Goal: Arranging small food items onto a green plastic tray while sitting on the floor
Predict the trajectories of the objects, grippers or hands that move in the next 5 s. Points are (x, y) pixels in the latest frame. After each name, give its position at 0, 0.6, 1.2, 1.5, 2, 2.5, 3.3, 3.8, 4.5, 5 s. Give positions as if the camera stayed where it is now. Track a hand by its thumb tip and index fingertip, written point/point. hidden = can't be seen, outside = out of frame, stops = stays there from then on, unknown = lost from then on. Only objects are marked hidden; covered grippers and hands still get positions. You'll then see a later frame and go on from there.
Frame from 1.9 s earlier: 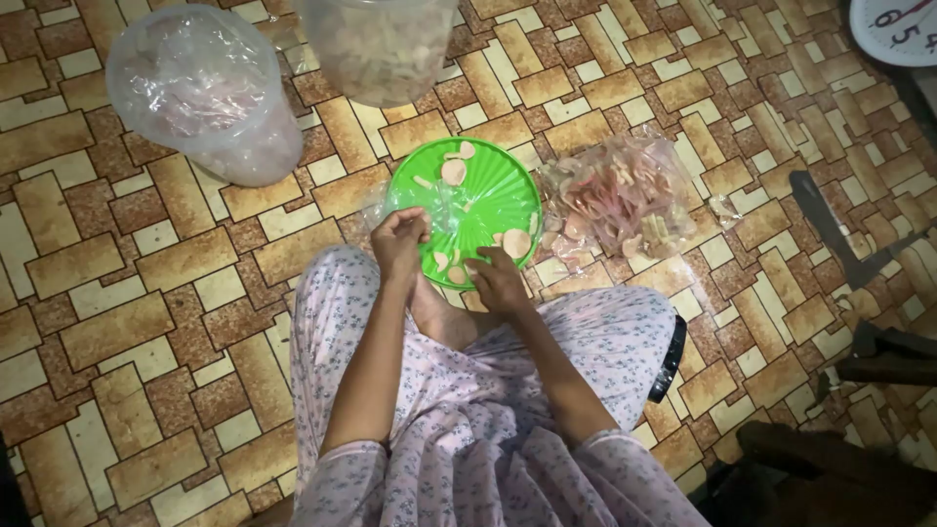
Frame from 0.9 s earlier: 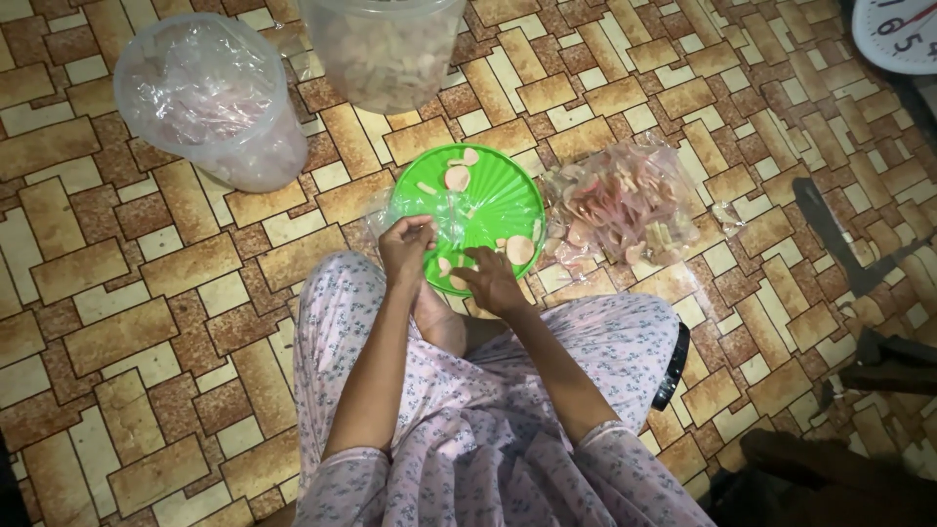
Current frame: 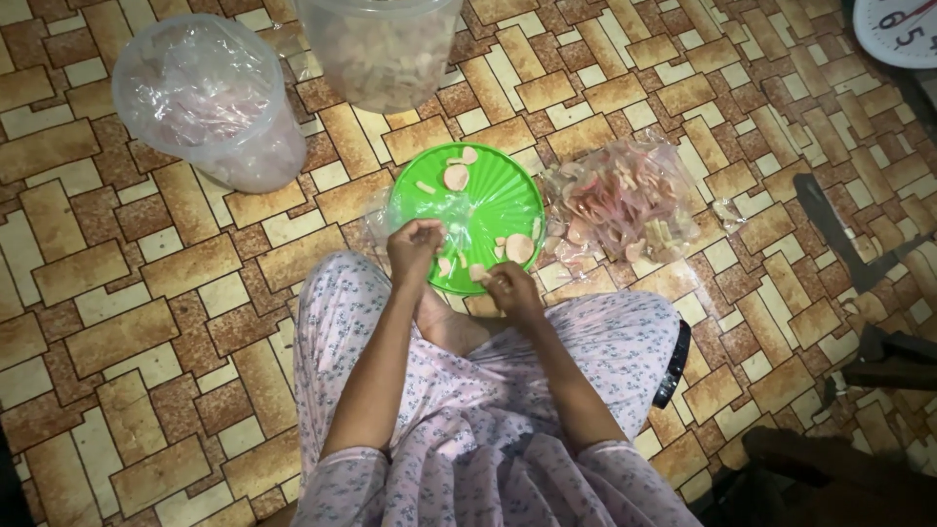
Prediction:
small clear plastic bag: (452, 234) (488, 253) (488, 253) (488, 253) (489, 255) (490, 254) (503, 268) (505, 268) (510, 270) (512, 272)
round pale pink chip: (479, 272) (533, 265) (531, 263) (532, 263) (531, 263) (531, 265) (525, 266) (525, 265) (519, 266) (512, 267)
left hand: (441, 234)/(440, 223) (471, 250)/(474, 240) (471, 251)/(475, 241) (472, 251)/(474, 241) (473, 252)/(475, 243) (474, 253)/(476, 244) (495, 261)/(498, 252) (495, 260)/(500, 252) (509, 272)/(509, 257) (513, 280)/(511, 259)
right hand: (482, 287)/(488, 279) (542, 264)/(544, 264) (537, 266)/(544, 257) (535, 268)/(543, 259) (536, 267)/(544, 258) (535, 267)/(543, 258) (529, 269)/(536, 260) (527, 266)/(535, 259) (521, 272)/(527, 262) (520, 276)/(524, 263)

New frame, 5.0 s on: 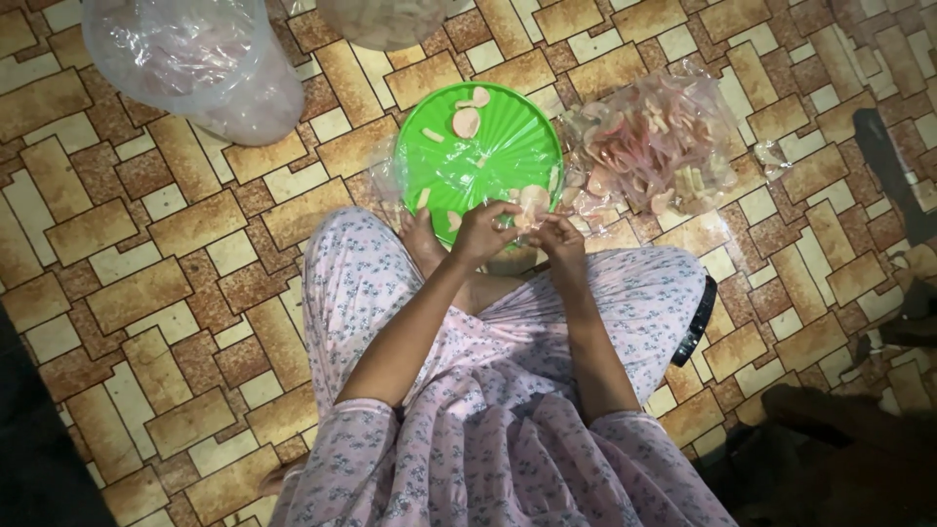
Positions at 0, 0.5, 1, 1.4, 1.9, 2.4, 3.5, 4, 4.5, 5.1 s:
small clear plastic bag: (524, 225) (526, 220) (521, 222) (519, 223) (517, 223) (498, 205) stops
round pale pink chip: (524, 221) (523, 219) (515, 217) (515, 218) (514, 219) (492, 198) stops
small pale pink chip: (489, 229) (489, 229) (489, 229) (489, 229) (489, 229) (489, 229) (489, 233) (513, 217) (538, 211) (534, 210)
left hand: (525, 234)/(523, 212) (526, 231)/(524, 211) (523, 228)/(521, 205) (516, 228)/(522, 210) (516, 227)/(520, 210) (494, 204)/(493, 186) (492, 205)/(491, 187) (488, 201)/(484, 183) (494, 202)/(491, 184) (495, 203)/(492, 185)
right hand: (532, 230)/(537, 216) (531, 225)/(537, 216) (527, 229)/(533, 224) (528, 227)/(534, 221) (531, 227)/(533, 220) (497, 244)/(496, 233) (486, 245)/(485, 223) (511, 229)/(510, 214) (544, 214)/(540, 206) (540, 212)/(537, 204)

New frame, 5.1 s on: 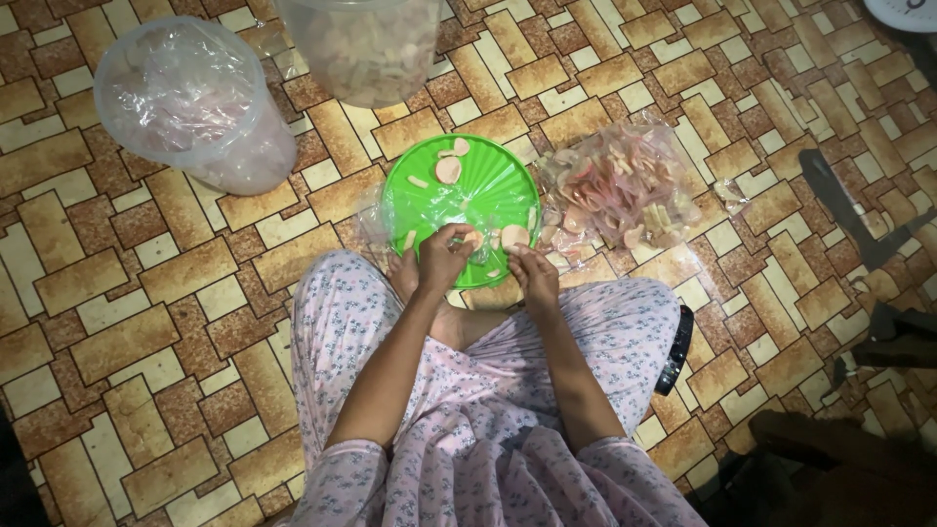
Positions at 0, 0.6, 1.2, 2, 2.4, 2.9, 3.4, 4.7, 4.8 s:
small clear plastic bag: (482, 244) (487, 247) (492, 254) (497, 254) (497, 259) (497, 260) (493, 261) (486, 265) (482, 269)
round pale pink chip: (471, 239) (477, 241) (484, 243) (487, 249) (490, 255) (491, 256) (488, 252) (481, 268) (478, 274)
small pale pink chip: (514, 249) (519, 250) (513, 250) (503, 247) (505, 249) (505, 250) (501, 246) (490, 256) (484, 262)
left hand: (476, 244)/(473, 227) (477, 246)/(475, 230) (485, 248)/(484, 230) (492, 259)/(493, 238) (497, 266)/(499, 242) (498, 267)/(502, 243) (477, 253)/(463, 206) (481, 247)/(455, 208) (480, 251)/(457, 212)
right hand: (520, 251)/(517, 243) (518, 255)/(527, 241) (515, 253)/(522, 244) (517, 250)/(514, 245) (510, 254)/(515, 246) (516, 252)/(520, 246) (519, 251)/(519, 248) (502, 260)/(509, 254) (497, 262)/(503, 255)

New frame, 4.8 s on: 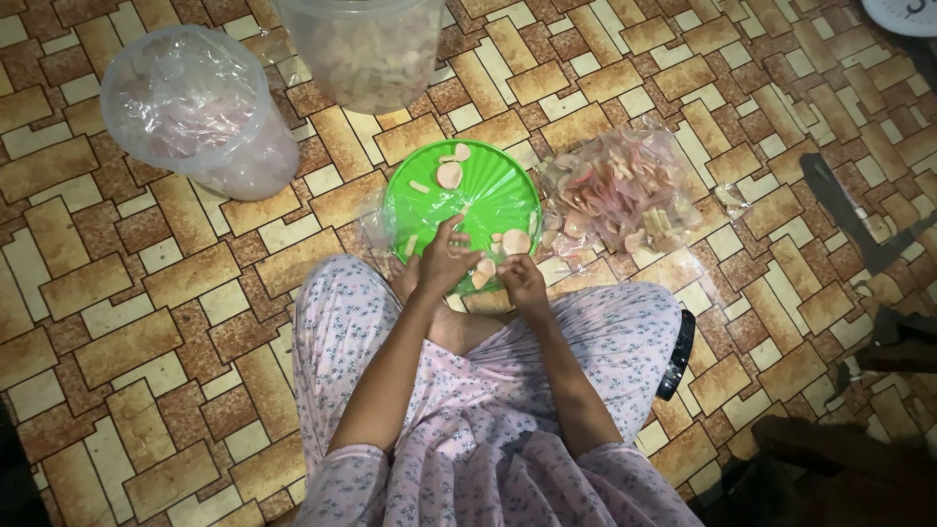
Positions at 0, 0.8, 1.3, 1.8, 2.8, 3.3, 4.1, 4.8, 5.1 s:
small clear plastic bag: (485, 274) (484, 290) (490, 284) (487, 290) (485, 288) (487, 293) (485, 289) (484, 279) (532, 233)
left hand: (483, 256)/(460, 217) (487, 271)/(484, 264) (486, 274)/(484, 262) (493, 269)/(487, 262) (489, 266)/(489, 263) (489, 269)/(490, 267) (485, 265)/(487, 270) (473, 247)/(474, 242) (459, 239)/(458, 229)
right hand: (499, 266)/(505, 259) (490, 271)/(490, 262) (506, 262)/(507, 253) (498, 268)/(499, 258) (498, 269)/(502, 260) (495, 272)/(497, 270) (499, 268)/(499, 271) (507, 265)/(505, 264) (552, 237)/(551, 235)

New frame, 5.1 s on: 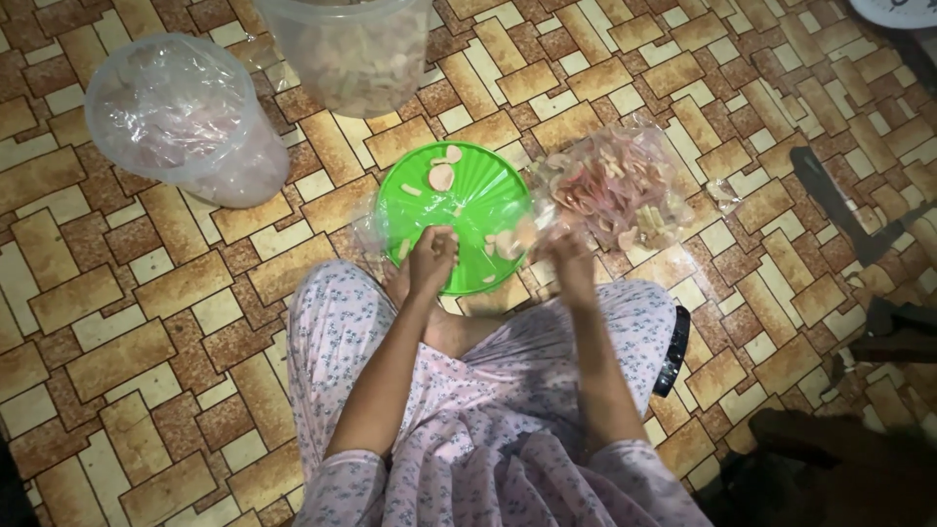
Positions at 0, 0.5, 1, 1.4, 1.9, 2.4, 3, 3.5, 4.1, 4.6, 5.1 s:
small clear plastic bag: (524, 234) (658, 146) stops
small clear plastic bag: hidden hidden hidden hidden hidden (368, 221) (368, 221) (369, 217) (366, 213) (362, 206) (340, 205)
left hand: (452, 241)/(450, 232) (456, 243)/(457, 234) (441, 239)/(442, 225) (356, 225)/(346, 207) (352, 233)/(331, 221) (375, 231)/(352, 218) (363, 232)/(352, 213) (358, 222)/(354, 218) (349, 221)/(345, 213) (346, 212)/(344, 209) (331, 207)/(328, 206)
right hand: (544, 237)/(543, 235) (664, 176)/(669, 162) (536, 254)/(537, 244) (527, 255)/(527, 244) stops

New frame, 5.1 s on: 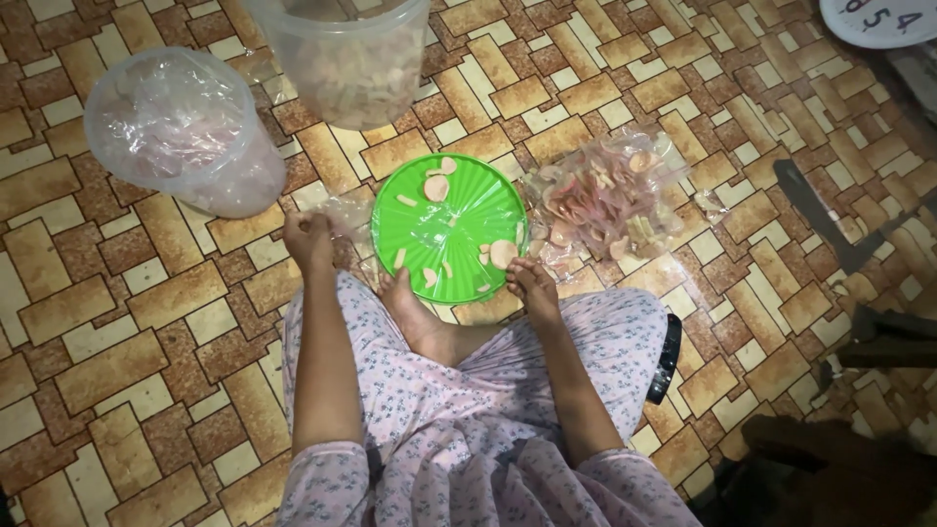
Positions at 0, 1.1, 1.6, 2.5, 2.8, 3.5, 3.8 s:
small clear plastic bag: (337, 217) (481, 270) stops
left hand: (327, 218)/(324, 218) (477, 256)/(472, 249) (481, 272)/(478, 266) (469, 262)/(463, 256) (469, 263)/(466, 257) (459, 263)/(455, 252) (457, 256)/(459, 250)
right hand: (515, 268)/(515, 259) (524, 263)/(504, 263) (486, 291)/(487, 280) (497, 282)/(496, 277) (499, 280)/(498, 274) (507, 272)/(506, 269) (499, 276)/(498, 271)

